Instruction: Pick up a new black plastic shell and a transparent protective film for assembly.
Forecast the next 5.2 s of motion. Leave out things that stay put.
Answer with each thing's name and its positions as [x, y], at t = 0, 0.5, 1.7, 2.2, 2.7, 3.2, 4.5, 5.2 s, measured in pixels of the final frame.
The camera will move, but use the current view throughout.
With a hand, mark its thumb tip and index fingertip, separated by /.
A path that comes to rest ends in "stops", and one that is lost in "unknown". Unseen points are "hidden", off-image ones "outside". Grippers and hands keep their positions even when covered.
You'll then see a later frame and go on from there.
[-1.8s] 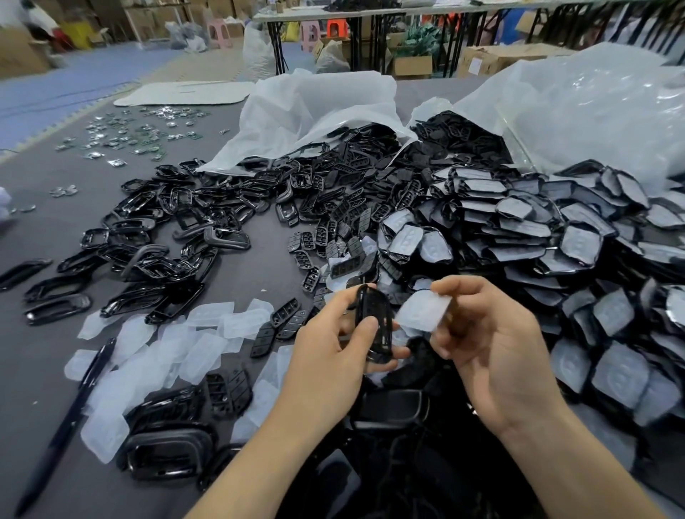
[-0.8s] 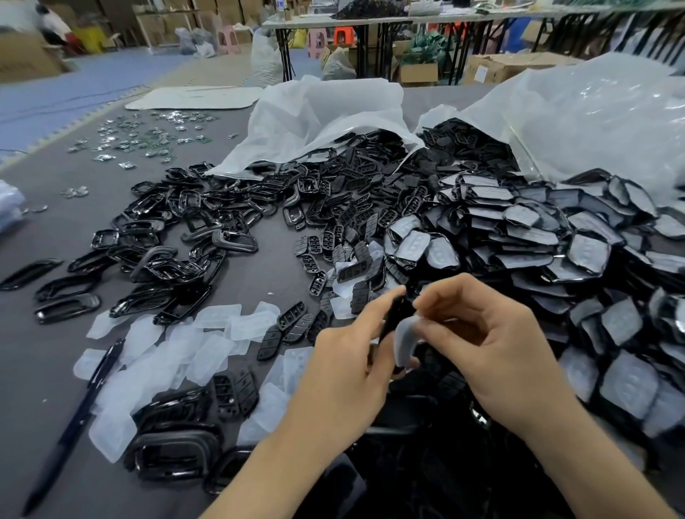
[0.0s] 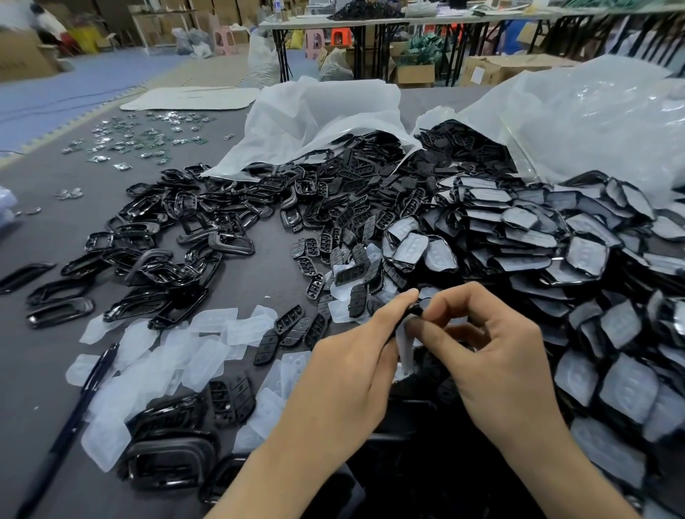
black plastic key fob shell: [407, 319] [407, 328] [414, 357] [409, 355] [401, 372] [435, 351] [411, 324] [419, 315]
translucent protective film: [405, 342] [412, 343] [416, 355] [410, 354] [403, 370] [436, 348] hidden hidden
left hand: [394, 342]/[422, 285] [404, 345]/[429, 281] [403, 339]/[432, 297] [390, 340]/[409, 274] [397, 333]/[420, 300] [433, 364]/[442, 331] [383, 328]/[401, 326] [390, 321]/[385, 338]
right hand: [404, 321]/[421, 318] [405, 324]/[422, 300] [416, 319]/[410, 322] [411, 321]/[407, 326] [404, 327]/[394, 338] [428, 326]/[427, 329] [437, 310]/[429, 322] [458, 300]/[453, 301]

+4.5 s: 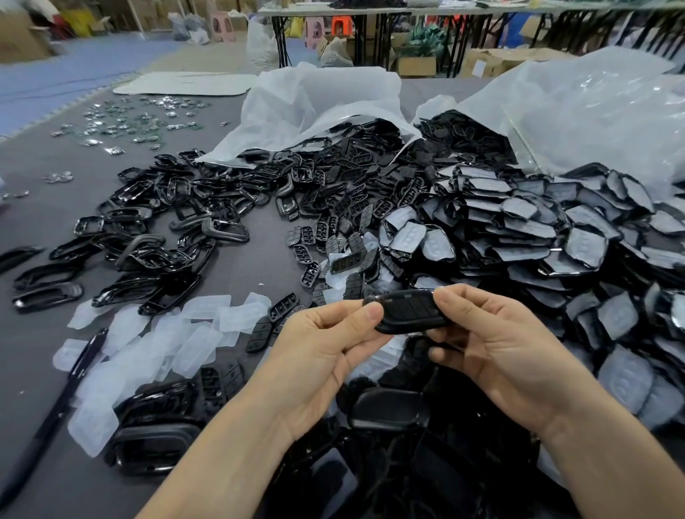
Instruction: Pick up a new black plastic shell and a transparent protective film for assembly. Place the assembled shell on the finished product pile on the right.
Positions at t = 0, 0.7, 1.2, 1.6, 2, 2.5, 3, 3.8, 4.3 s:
black plastic key fob shell: [408, 310] [417, 300] [422, 307] [426, 304] [434, 299] [457, 312] [462, 330] [446, 364] hidden
translucent protective film: hidden hidden hidden hidden hidden [458, 311] [464, 332] [448, 362] hidden
left hand: [379, 314]/[397, 313] [387, 305]/[382, 322] [400, 315]/[392, 333] [403, 311]/[391, 328] [398, 308]/[392, 327] [422, 333]/[431, 326] [433, 351]/[450, 336] [323, 307]/[321, 270] [272, 274]/[288, 245]
right hand: [435, 296]/[426, 308] [456, 285]/[451, 287] [430, 317]/[454, 299] [456, 326]/[471, 297] [459, 298]/[490, 291] [481, 267]/[474, 268] [452, 298]/[459, 287] [435, 317]/[428, 313] [358, 281]/[331, 277]

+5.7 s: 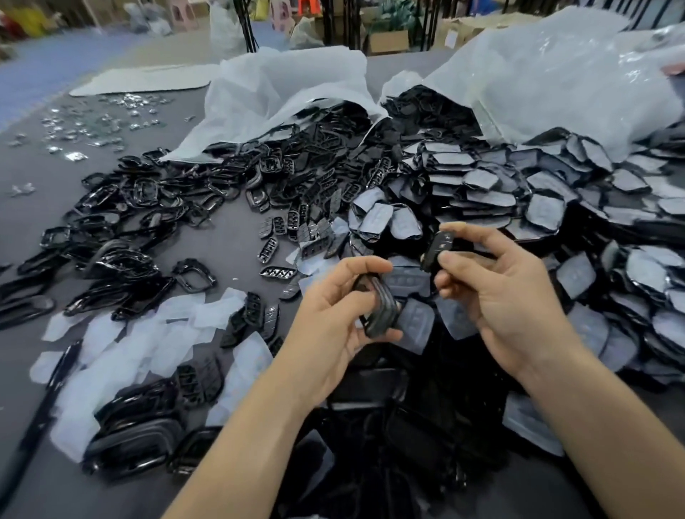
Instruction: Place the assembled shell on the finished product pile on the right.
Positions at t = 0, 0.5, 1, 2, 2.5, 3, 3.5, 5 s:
black plastic shell frame: [376, 304] [383, 272] [366, 263] [389, 273] [385, 276] [378, 278] [379, 283] [393, 274]
black button insert: [437, 251] [426, 256] [424, 252] [415, 266] [392, 277] [384, 278] [380, 278] [398, 264]
left hand: [387, 302]/[402, 276] [384, 297]/[388, 258] [372, 280]/[364, 264] [387, 287]/[377, 235] [385, 283]/[377, 242] [379, 272]/[381, 246] [374, 274]/[378, 255] [390, 278]/[400, 266]
right hand: [437, 254]/[440, 230] [422, 264]/[423, 240] [436, 261]/[439, 240] [429, 270]/[439, 264] [411, 281]/[414, 278] [394, 292]/[395, 268] [382, 304]/[388, 278] [408, 290]/[401, 278]

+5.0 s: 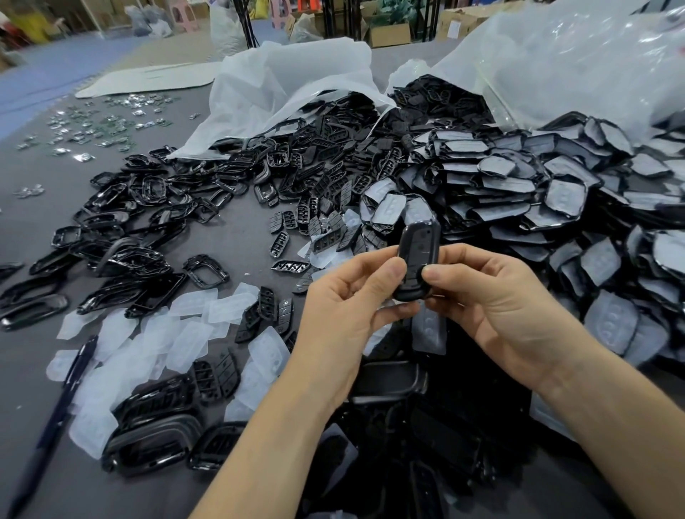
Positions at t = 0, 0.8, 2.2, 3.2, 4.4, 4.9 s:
black plastic shell frame: [416, 260] [429, 267] [266, 245] [420, 278] [409, 274] [397, 281]
black button insert: [418, 251] [431, 261] [266, 240] [424, 271] [413, 268] [398, 274]
translucent protective film: hidden hidden hidden [457, 222] hidden [443, 262]
left hand: [412, 265]/[420, 253] [417, 289]/[425, 265] [261, 244]/[266, 223] [425, 272]/[443, 243] [414, 274]/[437, 246] [400, 275]/[411, 249]
right hand: [430, 277]/[421, 266] [433, 262]/[451, 272] [329, 265]/[323, 266] [472, 224]/[464, 230] [431, 250]/[426, 240] [434, 255]/[444, 237]

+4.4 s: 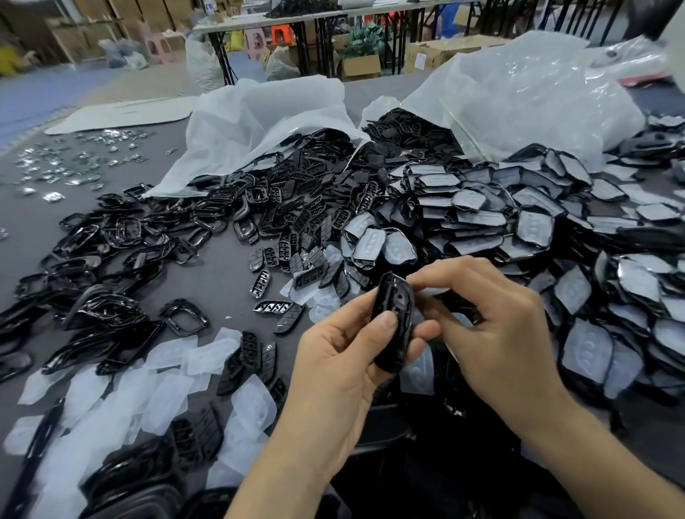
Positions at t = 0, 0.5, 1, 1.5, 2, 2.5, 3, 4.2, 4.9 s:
black plastic shell frame: [392, 321] [381, 324] [376, 302] [386, 309] [392, 313] [404, 338] [405, 336] [415, 334] [415, 342]
black button insert: [395, 315] [382, 316] [378, 299] hidden hidden hidden hidden hidden hidden
translucent protective film: hidden [424, 313] [388, 323] [396, 320] [401, 328] [407, 334] [408, 333] [418, 331] [418, 340]
left hand: [397, 321]/[417, 291] [384, 317]/[392, 291] [387, 310]/[383, 265] [394, 317]/[401, 268] [394, 320]/[417, 277] [399, 327]/[429, 305] [402, 328]/[425, 300] [403, 326]/[419, 315] [411, 324]/[405, 323]
right hand: [412, 293]/[406, 282] [415, 308]/[423, 288] [399, 307]/[403, 305] [401, 304]/[413, 297] [400, 312]/[419, 289] [404, 321]/[404, 304] [405, 316]/[405, 301] [419, 292]/[419, 290] [405, 294]/[395, 303]

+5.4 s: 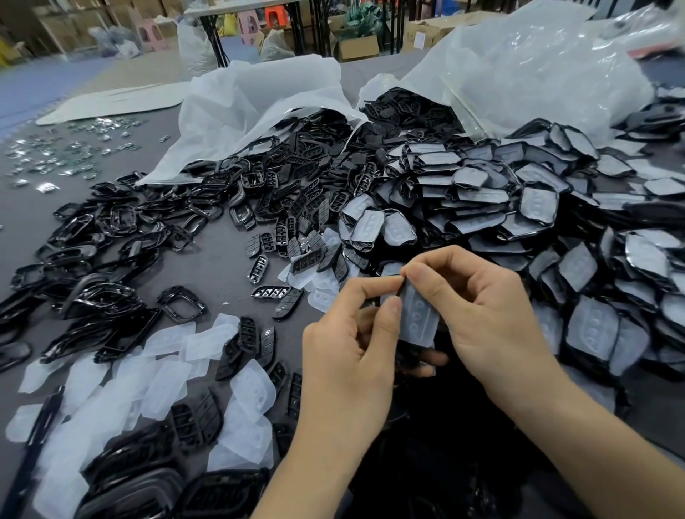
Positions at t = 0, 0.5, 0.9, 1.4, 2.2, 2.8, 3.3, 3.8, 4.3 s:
black plastic shell frame: [414, 317] [406, 306] [405, 302] [412, 299] [385, 282] [390, 291] [401, 288] [399, 299] [417, 313]
translucent protective film: [417, 315] [411, 301] [411, 299] [426, 296] [407, 307] [399, 303] [407, 295] [410, 298] [419, 314]
left hand: [393, 296]/[413, 292] [418, 305]/[416, 275] [415, 301]/[412, 268] [439, 322]/[428, 248] [388, 302]/[386, 252] [392, 304]/[398, 250] [399, 303]/[398, 245] [395, 307]/[418, 261] [411, 291]/[431, 289]
right hand: [403, 263]/[401, 278] [400, 291]/[397, 274] [419, 278]/[400, 278] [416, 263]/[425, 260] [410, 288]/[416, 274] [408, 280]/[410, 272] [421, 264]/[430, 262] [414, 282]/[431, 243] [420, 306]/[418, 295]

